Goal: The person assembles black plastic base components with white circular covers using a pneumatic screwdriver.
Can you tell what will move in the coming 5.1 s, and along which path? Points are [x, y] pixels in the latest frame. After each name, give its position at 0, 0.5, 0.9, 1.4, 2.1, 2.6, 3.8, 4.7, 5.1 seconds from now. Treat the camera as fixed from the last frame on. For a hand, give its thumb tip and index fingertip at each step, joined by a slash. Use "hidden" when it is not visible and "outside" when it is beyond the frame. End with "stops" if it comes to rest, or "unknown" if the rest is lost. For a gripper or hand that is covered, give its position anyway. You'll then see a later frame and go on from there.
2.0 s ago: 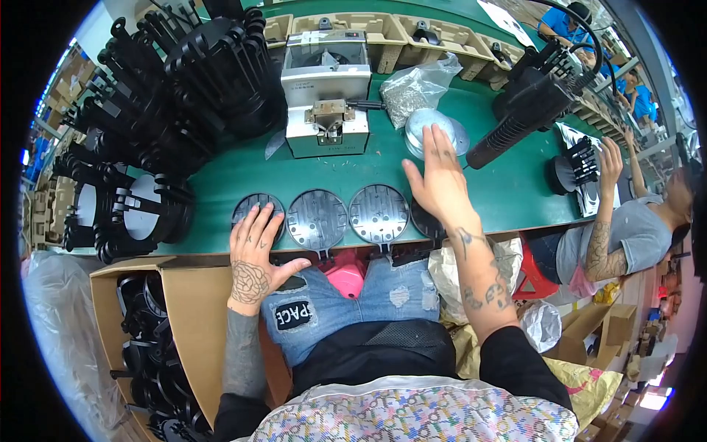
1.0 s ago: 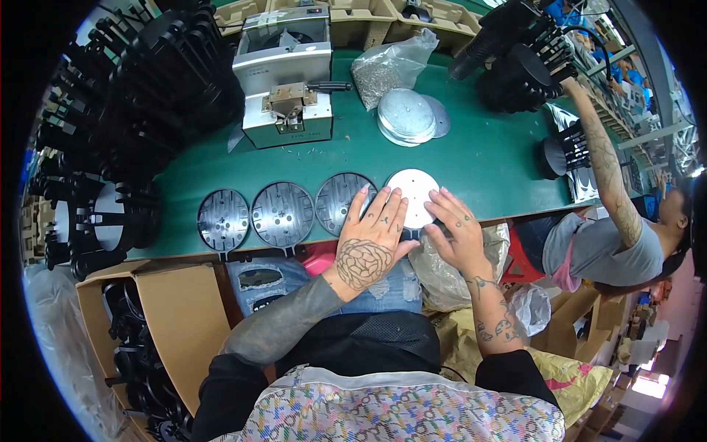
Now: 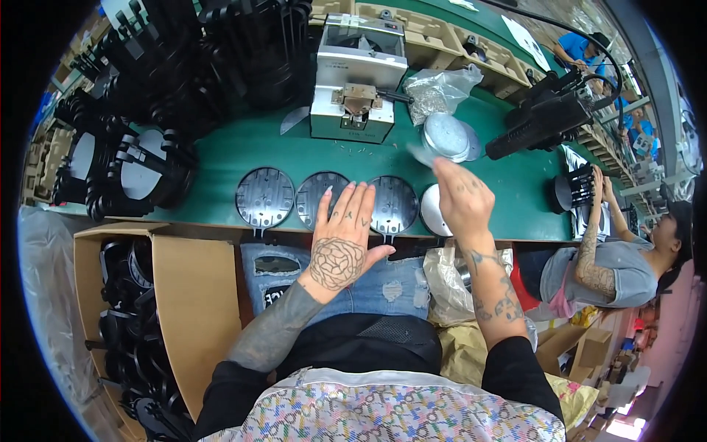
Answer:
white circular cover: [424, 156] [392, 204] stops
white circular cover: [445, 134] [445, 134] [445, 134] [448, 134] [327, 203] stops
white circular cover: hidden hidden hidden hidden [440, 134] [440, 134] [409, 175] [258, 197] [260, 196]
left hand: [391, 251]/[369, 187] [390, 252]/[376, 199] [383, 252]/[373, 196] [336, 249]/[305, 198] [328, 249]/[291, 185] [329, 250]/[310, 198] [275, 241]/[242, 191] [272, 248]/[257, 201] [272, 245]/[259, 203]
right hand: [440, 175]/[437, 165] [402, 240]/[397, 224] [423, 177]/[426, 160] [432, 148]/[449, 131] [376, 217]/[357, 209] [361, 229]/[357, 210] [436, 157]/[435, 151] [295, 204]/[287, 184] [291, 207]/[287, 181]

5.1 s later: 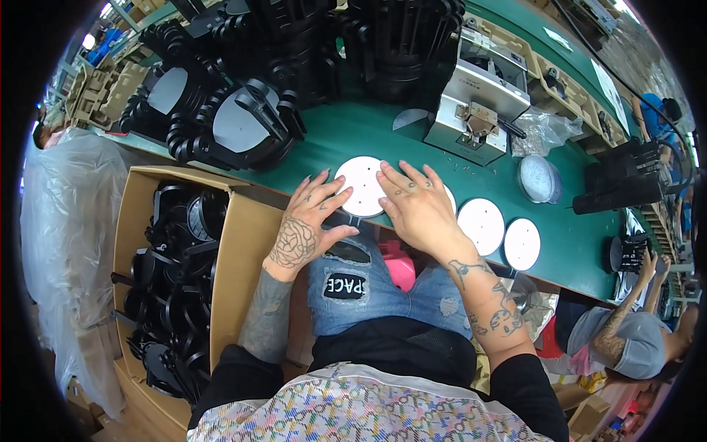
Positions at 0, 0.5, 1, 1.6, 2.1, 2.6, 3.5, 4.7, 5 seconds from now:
clear bag of screws: [542, 131] [542, 131] [528, 118] [505, 150] [529, 134] stops
black power screwdriver: [619, 196] [619, 196] [619, 196] [619, 196] [619, 196] [613, 175] [513, 162] [536, 85] [544, 86]
right hand: [385, 203]/[384, 177] [536, 153]/[548, 152] [536, 100]/[532, 103] [512, 116]/[511, 100] [575, 171]/[574, 156] [602, 177]/[604, 143] [471, 164]/[486, 130] [502, 64]/[519, 55] [507, 65]/[525, 56]

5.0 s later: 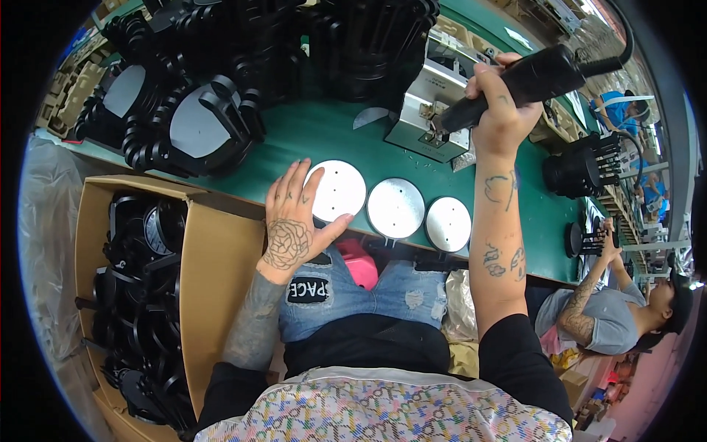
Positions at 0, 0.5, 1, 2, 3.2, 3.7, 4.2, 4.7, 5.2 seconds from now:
black round plastic base: [335, 193] [335, 193] [335, 193] [335, 193] [335, 193] [335, 193] [335, 193] [340, 194] [411, 212]
white circular cover: [335, 191] [335, 191] [335, 191] [335, 191] [335, 191] [335, 191] [335, 191] [339, 192] [411, 210]
black power screwdriver: [514, 88] [422, 134] [367, 129] [538, 183] [513, 104] [564, 237] [562, 238] [571, 223] [567, 138]
left hand: [346, 218]/[320, 170] [347, 217]/[324, 170] [351, 217]/[325, 170] [342, 217]/[318, 171] [341, 216]/[317, 171] [328, 213]/[314, 168] [323, 213]/[309, 166] [330, 218]/[315, 158] [407, 229]/[396, 183]
right hand: [477, 67]/[496, 58] [384, 138]/[405, 109] [329, 142]/[347, 120] [508, 174]/[526, 158] [476, 84]/[487, 80] [544, 225]/[560, 215] [536, 225]/[552, 218] [540, 205]/[556, 192] [457, 252]/[485, 224]

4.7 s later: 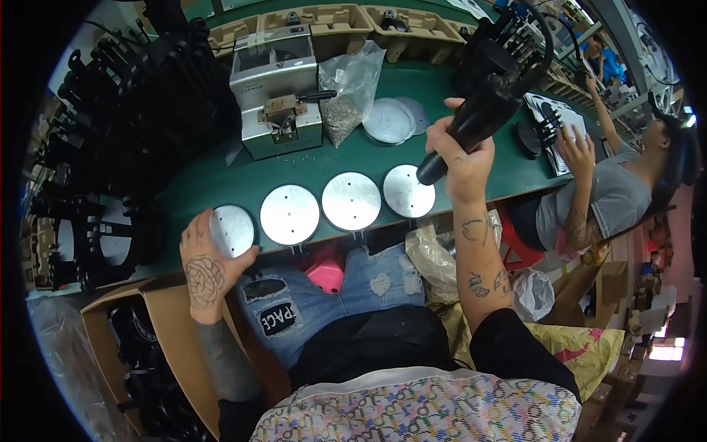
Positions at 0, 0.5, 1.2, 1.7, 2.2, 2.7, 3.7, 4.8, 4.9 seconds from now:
black round plastic base: [232, 232] [296, 214] [277, 230] [287, 241] [410, 257] [503, 136] [496, 139] stops
black round plastic base: [409, 193] [401, 195] [341, 210] [290, 236] hidden hidden hidden hidden hidden
white circular cover: [409, 191] [402, 192] [342, 208] [290, 233] hidden hidden hidden hidden hidden
white circular cover: [231, 231] [296, 213] [278, 228] hidden hidden hidden hidden hidden hidden
black power screwdriver: [468, 128] [401, 41] stops
black round plastic base: hidden hidden hidden hidden hidden hidden [151, 371] [119, 409] [121, 414]
left hand: [250, 252]/[210, 210] [321, 225]/[281, 193] [305, 250]/[265, 204] [276, 255]/[277, 222] [399, 291]/[370, 238] [188, 316]/[167, 295] [176, 356]/[157, 347] [115, 407]/[112, 406] [113, 414]/[116, 413]
right hand: [429, 129]/[445, 104] [388, 220]/[405, 178] [344, 243]/[335, 194] [297, 268]/[284, 228] [422, 256]/[417, 235] [513, 133]/[510, 147] [476, 142]/[488, 131] [466, 143]/[473, 136] [461, 142]/[470, 137]

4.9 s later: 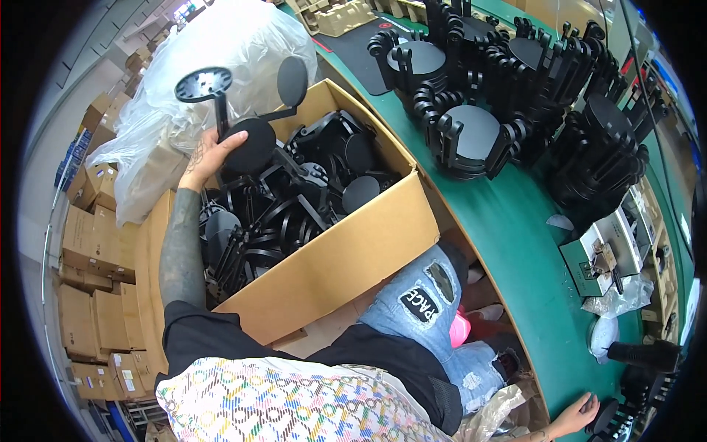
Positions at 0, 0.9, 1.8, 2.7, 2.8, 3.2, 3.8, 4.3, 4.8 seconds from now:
black round plastic base: [203, 84] [426, 235] [554, 370] [554, 370] [554, 370] [552, 369] [553, 355] stops
black round plastic base: [292, 81] [310, 119] [494, 250] [541, 323] [541, 322] [540, 315] stops
black round plastic base: [250, 145] [356, 258] [492, 353] [495, 258] [495, 255] [500, 249] [515, 268] stops
white circular cover: hidden hidden [605, 334] [605, 334] [605, 334] [605, 334] [605, 334] [576, 356] [559, 356]
left hand: [244, 134]/[243, 136] [318, 237]/[339, 218] [483, 340]/[476, 333] [477, 295]/[469, 290] [478, 290]/[463, 280] [477, 272]/[454, 259] [501, 330]/[527, 289] [515, 375]/[557, 330] [518, 372]/[550, 342]
right hand: [593, 393]/[597, 397] [541, 369]/[546, 348] [550, 392]/[563, 396] [510, 325]/[537, 320] [511, 322]/[537, 317] [523, 379]/[552, 368] [578, 348]/[597, 351] [564, 372]/[572, 367] [531, 375]/[540, 369]

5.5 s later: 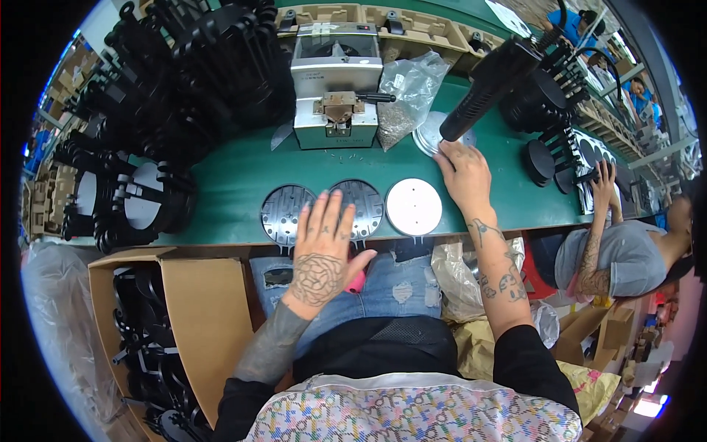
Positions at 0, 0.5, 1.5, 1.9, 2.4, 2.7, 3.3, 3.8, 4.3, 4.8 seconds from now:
white circular cover: [440, 134] [440, 138] [348, 209] stops
white circular cover: hidden hidden [452, 149] [452, 149] [455, 148] [453, 152] [421, 180] [281, 223] [282, 211] [288, 209]
left hand: [370, 254]/[352, 204] [365, 255]/[348, 206] [356, 256]/[342, 208] [356, 257]/[346, 215] [305, 249]/[282, 212] [296, 259]/[266, 215] [307, 254]/[273, 207] [315, 259]/[277, 202] [304, 257]/[274, 205] [303, 250]/[277, 207]
right hand: [437, 159]/[442, 149] [435, 155]/[443, 137] [378, 185]/[372, 172] [384, 220]/[373, 199] [451, 166]/[468, 144] [456, 175]/[463, 155] [441, 175]/[449, 160] [312, 190]/[312, 175] [307, 241]/[304, 213] [310, 237]/[305, 212]

